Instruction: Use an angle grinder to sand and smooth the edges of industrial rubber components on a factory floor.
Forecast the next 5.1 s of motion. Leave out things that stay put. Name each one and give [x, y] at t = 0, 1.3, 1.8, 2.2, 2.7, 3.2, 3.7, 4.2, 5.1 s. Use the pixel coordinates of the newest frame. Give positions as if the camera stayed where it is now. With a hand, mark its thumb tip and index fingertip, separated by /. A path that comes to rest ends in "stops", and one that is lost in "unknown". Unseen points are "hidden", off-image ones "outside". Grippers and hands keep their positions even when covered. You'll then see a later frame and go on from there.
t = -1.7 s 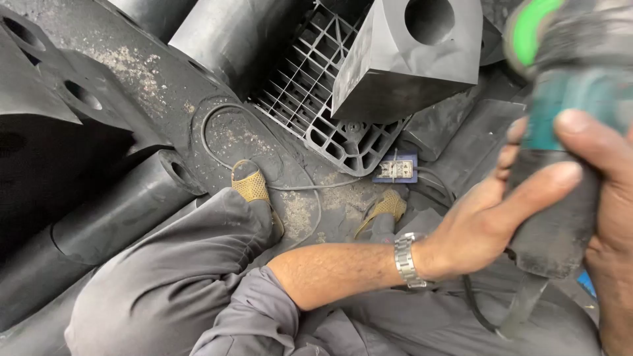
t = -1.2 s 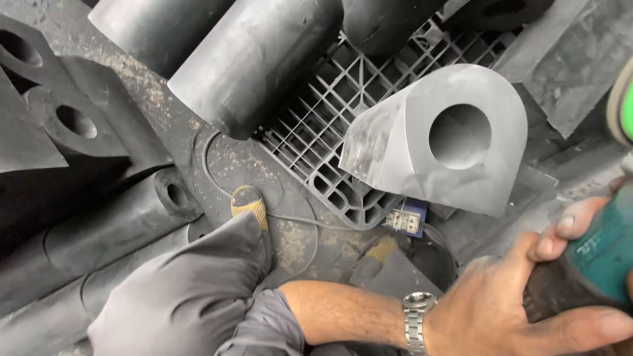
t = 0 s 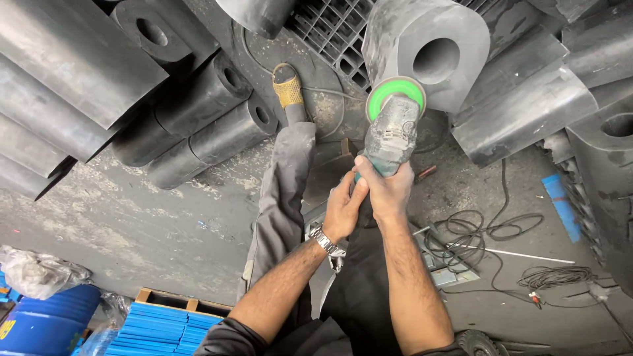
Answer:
teal and gray angle grinder with green disc: [391, 140] [388, 138] [387, 148] [402, 150] [410, 153] [399, 155] [376, 145] [383, 130] [398, 114]
left hand: [365, 182]/[361, 167] [364, 180]/[355, 166] [363, 185]/[356, 172] [373, 187]/[368, 174] [381, 191]/[374, 177] [375, 194]/[375, 181] [362, 188]/[362, 174] [362, 175]/[362, 165] [372, 168]/[366, 156]
right hand: [359, 162]/[369, 154] [358, 158]/[366, 152] [358, 164]/[367, 158] [370, 167]/[379, 161] [377, 172]/[385, 166] [370, 174]/[384, 164] [354, 167]/[371, 153] [355, 155]/[369, 143] [367, 146]/[379, 137]

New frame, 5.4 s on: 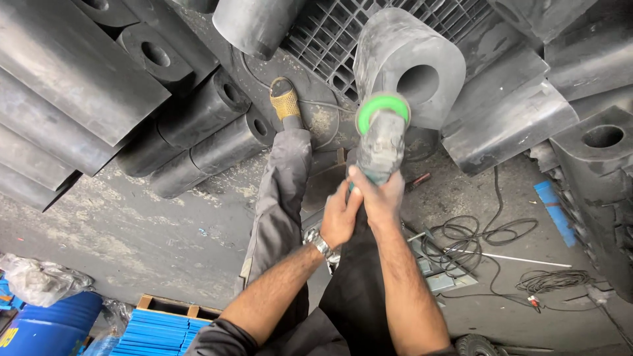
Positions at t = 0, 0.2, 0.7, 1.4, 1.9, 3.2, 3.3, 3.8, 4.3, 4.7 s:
teal and gray angle grinder with green disc: [381, 150] [387, 118] [388, 110] [383, 115] [417, 101] [424, 112] [416, 144] [397, 163] [359, 159] [361, 157]
left hand: [361, 189]/[357, 175] [362, 169]/[358, 153] [365, 160]/[360, 145] [369, 163]/[368, 154] [383, 147]/[375, 137] [394, 159]/[384, 148] [390, 185]/[379, 169] [379, 201]/[373, 186] [353, 199]/[355, 186] [351, 202]/[353, 191]
right hand: [354, 170]/[366, 158] [357, 147]/[371, 137] [359, 139]/[373, 127] [362, 143]/[375, 125] [380, 129]/[388, 119] [394, 135]/[403, 126] [388, 163]/[394, 155] [373, 184]/[382, 172] [341, 183]/[357, 166] [343, 183]/[357, 168]

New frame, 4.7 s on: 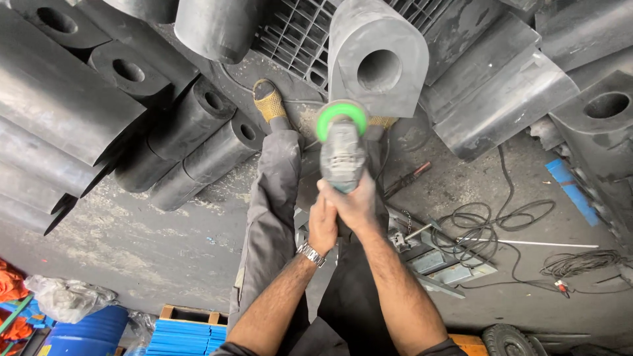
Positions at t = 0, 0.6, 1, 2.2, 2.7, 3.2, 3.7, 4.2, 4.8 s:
teal and gray angle grinder with green disc: [342, 154] [346, 151] [359, 157] [360, 147] [359, 153] [361, 155] [364, 158] [364, 150] [355, 117]
left hand: [335, 201]/[339, 190] [338, 196]/[342, 183] [344, 200]/[346, 186] [344, 190]/[344, 179] [341, 194]/[338, 180] [341, 195]/[339, 180] [342, 195]/[339, 181] [344, 188]/[341, 173] [336, 166]/[335, 154]
right hand: [325, 183]/[338, 166] [328, 179]/[343, 164] [335, 183]/[350, 168] [333, 173]/[347, 160] [333, 178]/[346, 165] [335, 178]/[348, 168] [335, 182]/[348, 170] [335, 172]/[350, 160] [325, 147]/[343, 132]

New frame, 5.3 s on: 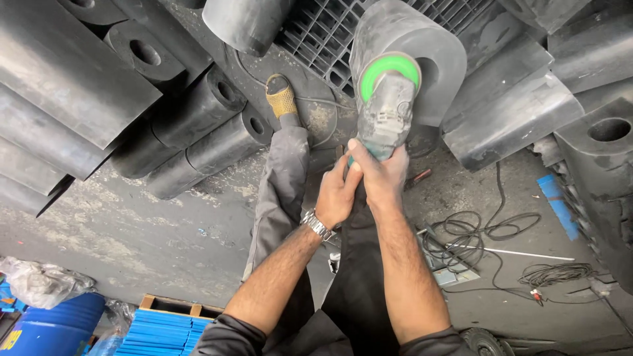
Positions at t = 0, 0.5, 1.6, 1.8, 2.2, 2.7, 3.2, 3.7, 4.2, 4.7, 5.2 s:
teal and gray angle grinder with green disc: [385, 116] [369, 143] [352, 152] [376, 152] [371, 137] [374, 148] [376, 155] [377, 150] [374, 156] [374, 166] [417, 133]
left hand: [361, 165]/[356, 153] [355, 188]/[353, 178] [342, 196]/[345, 183] [358, 194]/[356, 183] [353, 185]/[351, 176] [356, 192]/[353, 180] [358, 196]/[352, 181] [361, 191]/[355, 177] [359, 192]/[352, 177] [359, 204]/[352, 190] [392, 175]/[383, 159]
right hand: [354, 144]/[371, 130] [346, 169]/[355, 158] [335, 180]/[352, 160] [353, 176]/[363, 163] [347, 165]/[359, 152] [349, 174]/[358, 163] [350, 179]/[358, 169] [352, 174]/[363, 161] [350, 179]/[358, 166] [352, 186]/[361, 174] [385, 157]/[391, 152]

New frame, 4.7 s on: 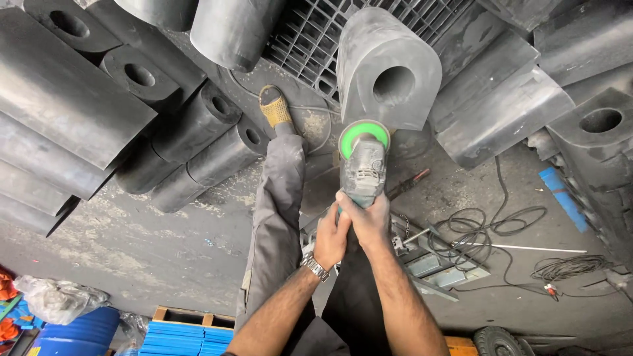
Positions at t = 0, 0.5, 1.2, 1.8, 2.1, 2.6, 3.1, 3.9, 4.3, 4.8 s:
teal and gray angle grinder with green disc: [363, 171] [402, 137] [420, 109] [406, 140] [399, 137] [403, 139] [411, 136] [384, 149] [368, 142] [396, 126]
left hand: [350, 210]/[344, 195] [379, 181]/[371, 164] [390, 159]/[378, 147] [382, 183]/[370, 167] [375, 180]/[364, 164] [381, 179]/[369, 165] [385, 182]/[374, 168] [368, 190]/[361, 176] [355, 185]/[352, 174] [366, 174]/[357, 161]
right hand: [341, 193]/[350, 181] [371, 162]/[377, 157] [387, 138]/[393, 130] [377, 163]/[382, 155] [371, 160]/[379, 150] [376, 163]/[380, 155] [382, 165]/[385, 157] [363, 174]/[368, 163] [349, 171]/[357, 159] [365, 157]/[369, 147]

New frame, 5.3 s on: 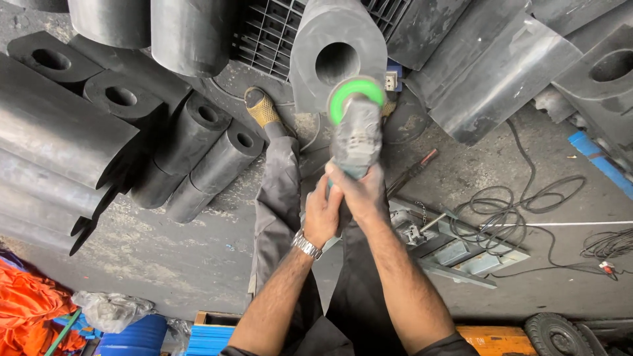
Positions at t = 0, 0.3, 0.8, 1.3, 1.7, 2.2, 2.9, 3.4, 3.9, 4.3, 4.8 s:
teal and gray angle grinder with green disc: [356, 136] [353, 148] [336, 153] [329, 152] [353, 146] [368, 143] [379, 132] [366, 97] [367, 89] [380, 121] [364, 129]
left hand: [340, 184]/[335, 170] [336, 189]/[333, 177] [325, 198]/[328, 188] [318, 197]/[322, 184] [335, 193]/[333, 180] [349, 191]/[341, 176] [356, 180]/[346, 165] [336, 152]/[331, 141] [340, 147]/[335, 136] [350, 167]/[340, 158] [344, 179]/[333, 164]
right hand: [333, 166]/[338, 156] [328, 177]/[335, 167] [317, 183]/[327, 169] [308, 181]/[319, 166] [321, 177]/[329, 168] [339, 172]/[342, 167] [345, 159]/[352, 152] [331, 129]/[336, 126] [333, 123]/[342, 110] [343, 145]/[348, 137] [336, 158]/[342, 150]

